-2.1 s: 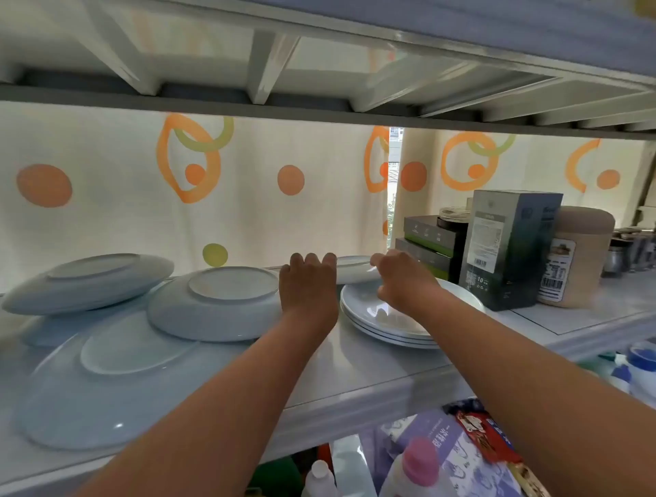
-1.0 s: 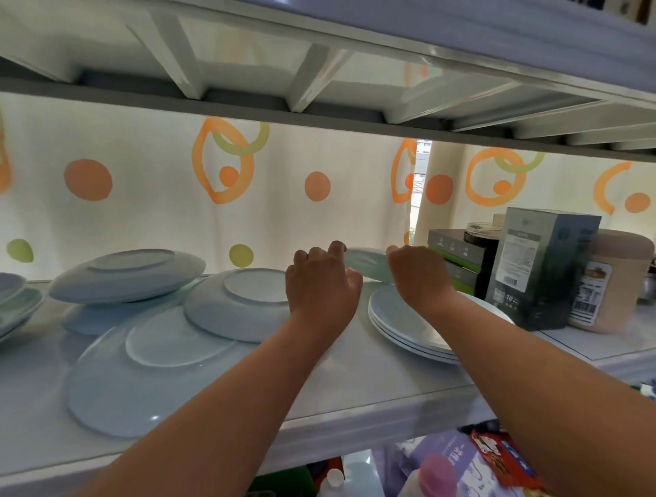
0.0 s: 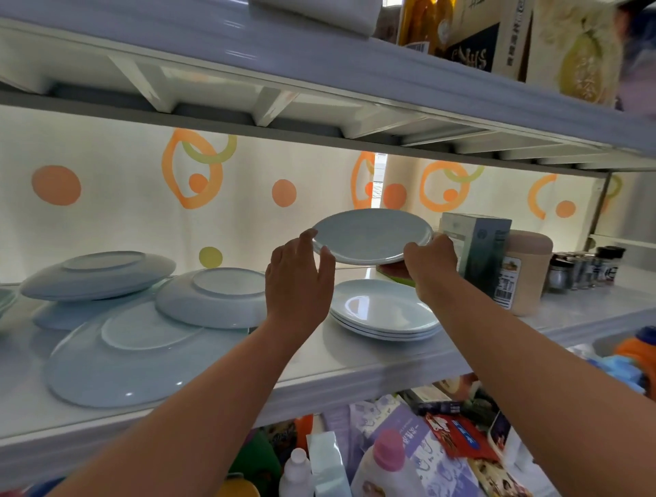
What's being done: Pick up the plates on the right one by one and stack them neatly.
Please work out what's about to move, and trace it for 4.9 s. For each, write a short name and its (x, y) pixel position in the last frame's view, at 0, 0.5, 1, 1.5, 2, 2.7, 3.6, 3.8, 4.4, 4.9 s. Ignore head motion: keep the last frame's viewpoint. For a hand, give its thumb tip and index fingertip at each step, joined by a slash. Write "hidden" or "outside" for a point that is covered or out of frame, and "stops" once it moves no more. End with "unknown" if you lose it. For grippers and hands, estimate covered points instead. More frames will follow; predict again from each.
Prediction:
small pale blue plate: (371, 237) (386, 290) (389, 300) (385, 302) (377, 298) stops
medium pale blue plate: (222, 296) (222, 296) (222, 296) (222, 296) (222, 296) (222, 296) (230, 295) (229, 295) (233, 281) (211, 252)
left hand: (325, 246)/(315, 232) (335, 274)/(331, 259) (327, 279)/(323, 266) (335, 283)/(329, 269) (334, 284)/(329, 268) (263, 277)/(262, 262) (156, 293)/(161, 274) (151, 292)/(158, 272) (156, 286)/(158, 263) (154, 275)/(139, 239)
right hand: (405, 254)/(418, 233) (420, 301)/(430, 288) (437, 303)/(443, 303) (428, 310)/(435, 315) (418, 307)/(420, 317) (328, 279)/(334, 281) (254, 321)/(244, 280) (256, 314)/(246, 278) (296, 329)/(285, 304) (266, 291)/(270, 287)

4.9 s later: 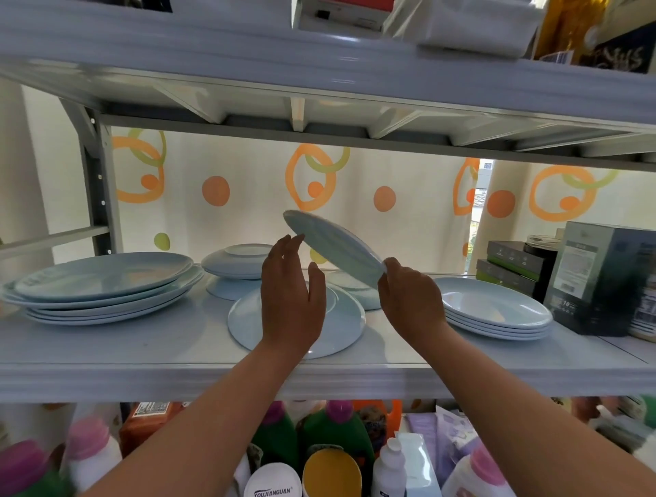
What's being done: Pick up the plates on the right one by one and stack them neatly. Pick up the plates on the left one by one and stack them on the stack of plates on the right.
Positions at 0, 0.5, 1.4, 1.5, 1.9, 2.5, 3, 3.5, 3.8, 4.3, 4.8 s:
medium pale blue plate: (336, 248) (363, 223) (475, 279) (480, 288) (489, 298) (484, 295) (487, 296) (442, 259) (327, 244) (180, 246) (146, 259)
left hand: (313, 261)/(302, 233) (329, 262)/(319, 235) (438, 271)/(426, 248) (439, 273)/(427, 250) (438, 281)/(430, 267) (445, 287)/(438, 271) (448, 288)/(442, 271) (403, 258)/(394, 238) (278, 242)/(274, 225) (89, 246)/(93, 226) (45, 256)/(44, 237)
right hand: (387, 284)/(391, 281) (410, 254)/(407, 253) (542, 292)/(553, 289) (545, 298)/(553, 298) (554, 311)/(563, 315) (548, 309)/(553, 316) (553, 308)/(558, 315) (504, 268)/(493, 271) (373, 261)/(372, 255) (221, 255)/(219, 255) (182, 264)/(189, 257)

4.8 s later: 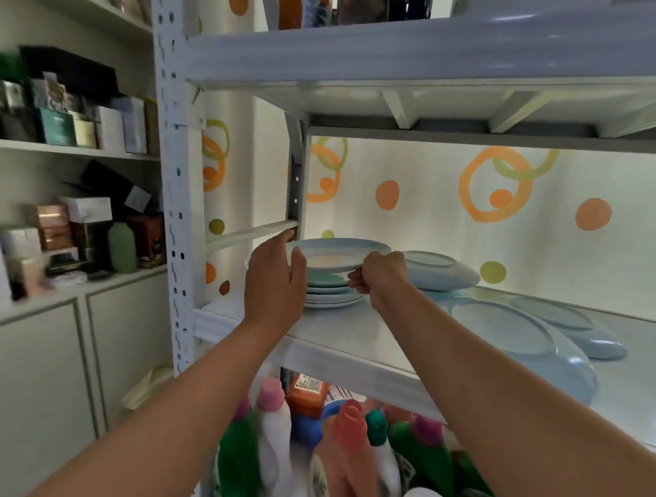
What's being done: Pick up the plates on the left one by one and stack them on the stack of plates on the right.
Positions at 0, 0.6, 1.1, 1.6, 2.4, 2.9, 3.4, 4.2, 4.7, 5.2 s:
medium pale blue plate: (334, 254) (323, 261) (323, 261) (323, 267) stops
large pale blue plate: (507, 345) (507, 345) (507, 345) (507, 345) (507, 345) (496, 340) (518, 319) (550, 231) (357, 242) (322, 254)
left hand: (297, 245)/(292, 229) (303, 248)/(294, 232) (312, 252)/(306, 236) (394, 271)/(389, 254) (474, 299)/(465, 281) (464, 297)/(453, 280) (471, 295)/(452, 259) (438, 274)/(426, 239) (309, 252)/(302, 226) (274, 261)/(268, 239)
right hand: (377, 265)/(377, 259) (367, 267)/(365, 270) (374, 269)/(375, 274) (429, 294)/(431, 284) (587, 389)/(525, 328) (566, 378)/(516, 322) (593, 382)/(571, 334) (584, 273)/(575, 258) (410, 260)/(405, 242) (371, 246)/(368, 253)

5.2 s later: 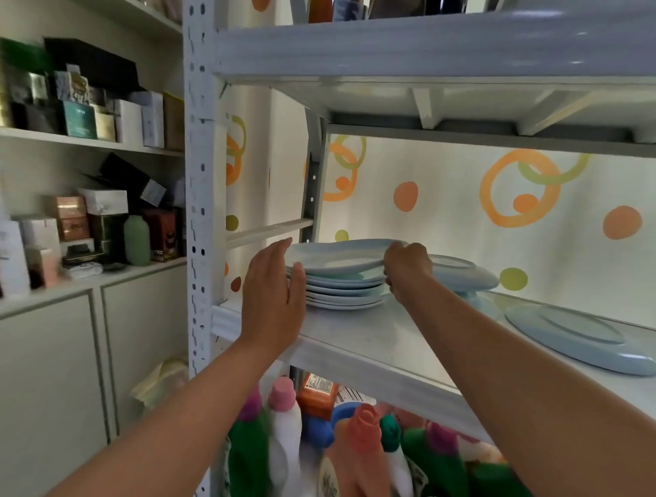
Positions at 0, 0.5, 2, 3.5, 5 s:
small pale blue plate: (581, 336) (581, 336) (576, 323) outside outside
left hand: (298, 261)/(290, 238) (314, 262)/(306, 239) (512, 311)/(506, 278) outside (498, 294)/(485, 263)
right hand: (394, 249)/(389, 255) (397, 258)/(396, 269) (638, 371)/(632, 355) outside (553, 302)/(550, 289)

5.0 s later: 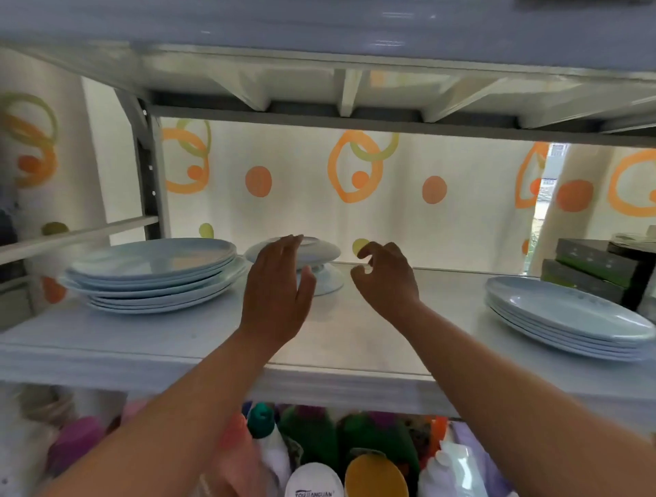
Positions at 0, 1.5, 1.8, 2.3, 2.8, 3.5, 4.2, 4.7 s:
small pale blue plate: (300, 248) (294, 253) (298, 256) (315, 261) (326, 255) (405, 230) (548, 275) (567, 299)
left hand: (305, 265)/(299, 239) (273, 263)/(274, 239) (272, 262)/(272, 238) (265, 260)/(265, 236) (266, 259)/(266, 236) (330, 240)/(319, 213) (503, 264)/(488, 232) (527, 280)/(513, 253)
right hand: (360, 264)/(360, 253) (326, 285)/(313, 264) (328, 274)/(311, 254) (351, 281)/(328, 255) (358, 276)/(338, 250) (437, 226)/(432, 220) (647, 280)/(645, 268) outside

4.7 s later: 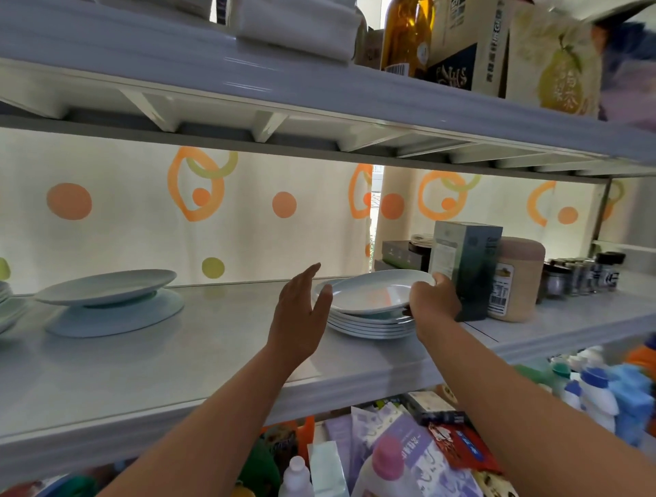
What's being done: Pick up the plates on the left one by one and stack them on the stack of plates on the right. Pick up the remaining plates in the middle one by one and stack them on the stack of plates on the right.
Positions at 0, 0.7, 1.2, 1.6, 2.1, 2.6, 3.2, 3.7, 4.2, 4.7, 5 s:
small pale blue plate: (107, 287) (107, 287) (107, 287) (107, 287) (107, 287) (107, 287) (107, 287) (107, 287) (112, 286) (169, 261) (252, 255)
left hand: (326, 283)/(319, 260) (331, 289)/(324, 264) (328, 291)/(320, 266) (331, 289)/(324, 266) (324, 289)/(317, 266) (315, 285)/(308, 261) (133, 281)/(129, 254) (47, 298)/(44, 267) (51, 305)/(56, 271) (81, 290)/(73, 254) (179, 274)/(163, 237)
right hand: (425, 288)/(437, 270) (417, 298)/(431, 297) (417, 302)/(433, 302) (409, 301)/(425, 300) (419, 304)/(422, 301) (421, 303)/(436, 298) (229, 278)/(231, 268) (126, 293)/(139, 299) (134, 294)/(131, 297) (190, 268)/(198, 269) (275, 262)/(282, 257)

